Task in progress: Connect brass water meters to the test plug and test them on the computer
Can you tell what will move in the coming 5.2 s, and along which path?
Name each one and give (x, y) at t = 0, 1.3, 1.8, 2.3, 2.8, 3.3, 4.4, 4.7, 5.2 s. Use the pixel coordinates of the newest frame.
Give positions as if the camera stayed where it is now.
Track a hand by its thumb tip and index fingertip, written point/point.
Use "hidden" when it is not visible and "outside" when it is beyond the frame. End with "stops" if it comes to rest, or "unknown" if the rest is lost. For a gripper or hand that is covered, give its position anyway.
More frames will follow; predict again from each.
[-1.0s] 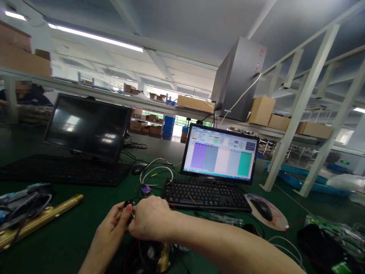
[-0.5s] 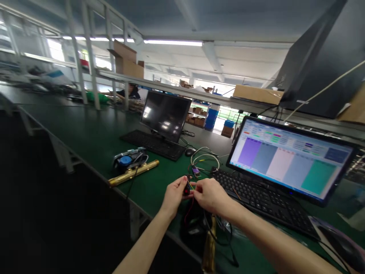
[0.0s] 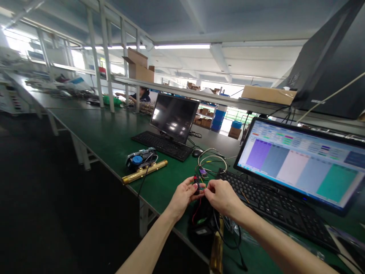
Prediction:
black and red test plug: (196, 183) (217, 138) (214, 147) (221, 154) (222, 155) (214, 157) (218, 175) (212, 183) (210, 191)
brass water meter with open clear lid: (208, 231) (181, 200) (159, 180) stops
brass water meter with open clear lid: (336, 264) (336, 264) (336, 264) (336, 264) outside (245, 238) (238, 247) stops
left hand: (200, 186)/(199, 179) (219, 141)/(219, 140) (219, 150)/(216, 150) (227, 155)/(223, 155) (227, 156)/(223, 157) (218, 158)/(214, 158) (225, 176)/(216, 176) (219, 185)/(211, 184) (218, 196)/(210, 192)
right hand: (208, 190)/(208, 197) (193, 197)/(202, 191) (195, 199)/(201, 190) unknown

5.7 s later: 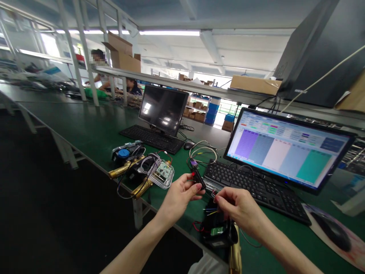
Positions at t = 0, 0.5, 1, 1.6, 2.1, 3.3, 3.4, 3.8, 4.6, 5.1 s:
black and red test plug: (198, 179) (199, 179) (199, 179) (198, 179) (199, 180) (202, 182) (202, 183) (200, 184) stops
left hand: (205, 185)/(199, 179) (204, 187)/(197, 175) (203, 187)/(197, 176) (205, 187)/(196, 177) (206, 188)/(198, 179) (206, 188)/(202, 183) (206, 188)/(202, 183) (205, 189)/(199, 181) (206, 191)/(203, 184) (208, 193)/(204, 187)
right hand: (215, 198)/(215, 208) (209, 196)/(214, 208) (208, 194)/(213, 206) (213, 212)/(206, 210) (213, 199)/(214, 205) (212, 196)/(215, 201) (212, 195)/(215, 201) (214, 202)/(210, 206) (219, 213)/(211, 217) (218, 210)/(212, 213)

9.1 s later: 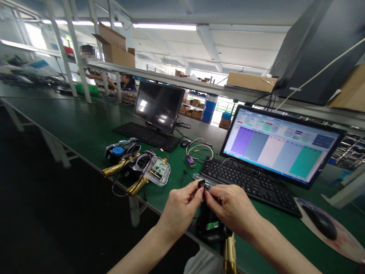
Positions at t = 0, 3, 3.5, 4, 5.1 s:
black and red test plug: (202, 187) hidden hidden (177, 173) (180, 174)
black computer mouse: (320, 221) (309, 211) stops
right hand: (206, 193)/(214, 207) (304, 213)/(304, 205) (305, 214)/(304, 206) (305, 212)/(307, 206) (306, 216)/(302, 210)

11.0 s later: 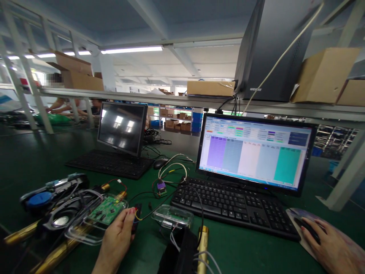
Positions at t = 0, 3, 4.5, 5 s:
right hand: (310, 239)/(302, 227) (307, 230)/(307, 219) (308, 229)/(307, 217) (312, 229)/(310, 218)

